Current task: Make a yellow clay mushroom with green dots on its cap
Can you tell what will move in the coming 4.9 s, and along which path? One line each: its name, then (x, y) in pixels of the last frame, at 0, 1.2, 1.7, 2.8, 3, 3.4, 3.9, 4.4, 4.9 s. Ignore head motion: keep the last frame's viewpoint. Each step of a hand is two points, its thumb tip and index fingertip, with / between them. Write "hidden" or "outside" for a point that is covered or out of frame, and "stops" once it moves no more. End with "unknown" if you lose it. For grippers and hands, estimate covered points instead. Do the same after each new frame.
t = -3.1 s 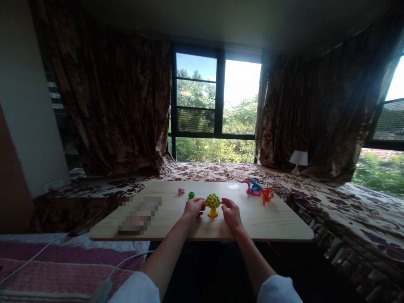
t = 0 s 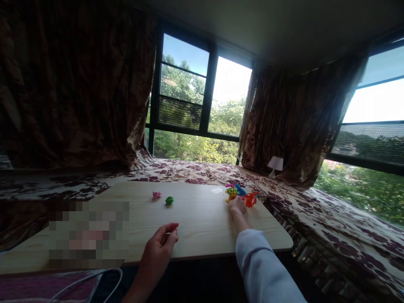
green clay lump: (169, 201) hidden (200, 214) (204, 220) (208, 218) (210, 218) (213, 221) (202, 216) (203, 218)
pink clay lump: (157, 196) (157, 196) (157, 196) (157, 196) (157, 196) (167, 208) (184, 226) (193, 209) (184, 220)
left hand: (178, 231)/(177, 225) (176, 196)/(174, 193) (202, 212)/(203, 210) (204, 212)/(205, 223) (186, 195)/(185, 198) (177, 187)/(176, 186) (191, 208)/(193, 210) (193, 204)/(196, 205) (187, 205)/(186, 213)
right hand: (232, 200)/(235, 200) (219, 227)/(215, 226) (210, 224)/(211, 209) (204, 226)/(203, 216) (207, 222)/(206, 213) (209, 218)/(206, 213) (214, 214)/(210, 209) (199, 216)/(197, 212) (213, 207)/(208, 219)

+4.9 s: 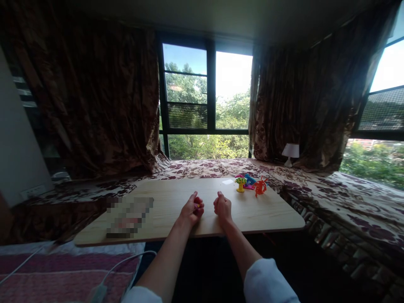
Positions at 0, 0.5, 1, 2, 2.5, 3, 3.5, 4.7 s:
pink clay lump: (196, 205) (200, 204) (199, 205) (204, 201) (204, 198) (205, 202) (204, 199) hidden
left hand: (197, 192)/(196, 198) (202, 198)/(199, 197) (201, 199)/(202, 196) (204, 199)/(207, 198) (205, 200)/(203, 196) (205, 201)/(205, 198) (202, 199)/(203, 194) (195, 191)/(198, 198)
right hand: (219, 192)/(215, 202) (215, 205)/(211, 199) (213, 204)/(209, 196) (208, 203)/(205, 199) (210, 200)/(207, 196) (211, 201)/(207, 201) (210, 200)/(207, 198) (210, 205)/(208, 200)

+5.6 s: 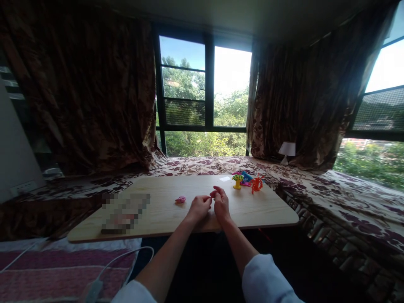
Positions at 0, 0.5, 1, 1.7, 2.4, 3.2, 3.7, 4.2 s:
right hand: (218, 193)/(213, 189) (218, 193)/(212, 192) (216, 193)/(211, 193) (209, 199)/(206, 196) (207, 198)/(205, 200) (208, 198)/(206, 194) (208, 199)/(206, 202) (206, 200)/(205, 198)

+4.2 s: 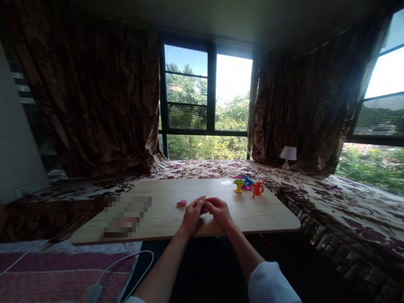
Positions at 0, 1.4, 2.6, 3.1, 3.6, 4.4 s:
left hand: (204, 200)/(207, 197) (206, 203)/(209, 204) (209, 203)/(210, 202) (206, 201)/(209, 207) (203, 205)/(207, 203) (207, 203)/(210, 201)

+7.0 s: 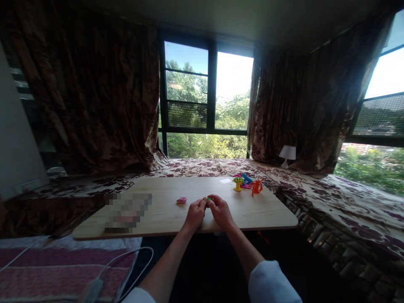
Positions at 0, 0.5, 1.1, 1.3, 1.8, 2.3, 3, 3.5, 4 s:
green clay lump: (208, 200) (214, 201) (211, 201) (210, 201) (209, 200) (208, 198) (205, 202) (198, 204) (203, 203)
left hand: (207, 199)/(210, 207) (213, 201)/(216, 205) (209, 202)/(212, 209) (210, 202)/(212, 206) (211, 202)/(214, 199) (210, 202)/(211, 197) (205, 197)/(206, 203) (202, 193)/(202, 196) (201, 189)/(203, 197)
right hand: (210, 201)/(208, 198) (217, 201)/(214, 199) (212, 201)/(211, 205) (213, 198)/(210, 201) (213, 197)/(210, 199) (212, 198)/(210, 199) (206, 205)/(206, 198) (218, 199)/(216, 195) (211, 203)/(208, 199)

